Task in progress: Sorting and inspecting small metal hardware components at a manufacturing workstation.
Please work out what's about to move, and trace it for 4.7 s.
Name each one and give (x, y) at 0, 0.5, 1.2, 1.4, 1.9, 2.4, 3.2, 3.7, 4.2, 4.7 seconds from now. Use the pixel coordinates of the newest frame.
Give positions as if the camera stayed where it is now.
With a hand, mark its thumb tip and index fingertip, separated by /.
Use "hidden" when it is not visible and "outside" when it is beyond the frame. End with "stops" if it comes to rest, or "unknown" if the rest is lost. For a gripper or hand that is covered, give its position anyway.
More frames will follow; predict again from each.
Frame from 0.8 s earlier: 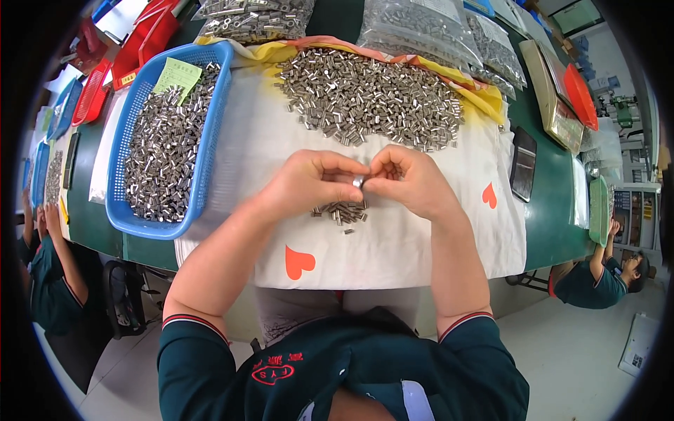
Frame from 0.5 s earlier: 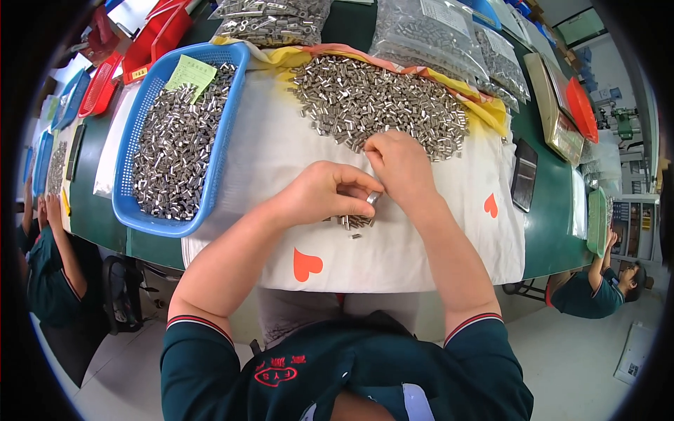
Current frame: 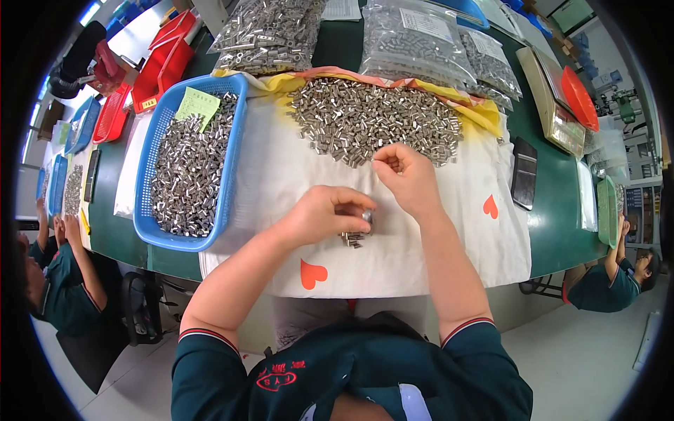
silver metal ring gauge: (368, 216) (346, 183) (366, 222) (362, 218) (349, 180) (349, 184) (348, 180) (348, 180) (363, 206) (351, 188)
small metal sleeve: (373, 159) (352, 181) hidden hidden hidden hidden hidden hidden hidden hidden
small metal sleeve: hidden hidden (370, 163) (373, 165) (355, 180) (353, 184) hidden hidden hidden hidden
small metal sleeve: hidden hidden hidden hidden hidden hidden (362, 172) (351, 180) hidden hidden
left hand: (363, 223)/(370, 204) (345, 191)/(350, 171) (360, 232)/(367, 212) (355, 233)/(366, 211) (348, 192)/(351, 171) (350, 193)/(352, 174) (348, 192)/(354, 172) (349, 193)/(350, 172) (360, 217)/(365, 195) (354, 203)/(359, 183)
right hand: (376, 166)/(375, 161) (360, 188)/(360, 184) (374, 170)/(376, 164) (375, 167)/(380, 163) (365, 187)/(361, 181) (363, 191)/(363, 183) (371, 173)/(370, 170) (361, 186)/(362, 184) (373, 185)/(372, 177) (370, 176)/(370, 175)

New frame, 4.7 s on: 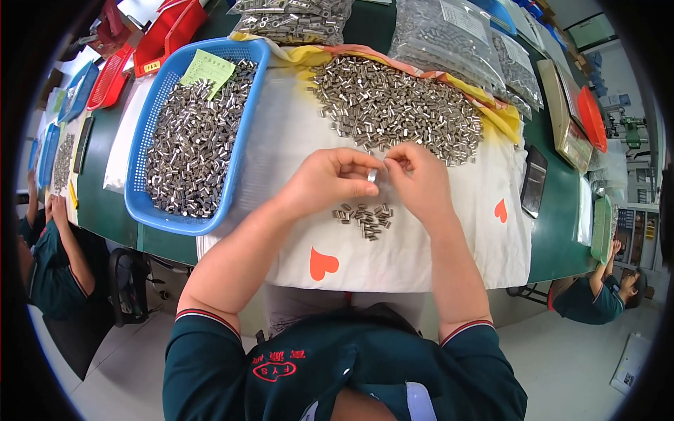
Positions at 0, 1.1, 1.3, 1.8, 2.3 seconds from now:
silver metal ring gauge: (372, 176) (381, 209) (382, 213) (370, 168) (370, 172)
small metal sleeve: hidden (371, 152) (370, 153) (376, 169) (375, 174)
left hand: (374, 192)/(380, 171) (378, 220)/(384, 196) (376, 227)/(384, 204) (368, 179)/(373, 158) (370, 185)/(372, 164)
right hand: (390, 165)/(390, 163) (388, 164)/(390, 157) (376, 156)/(380, 155) (384, 177)/(384, 171) (383, 180)/(384, 176)

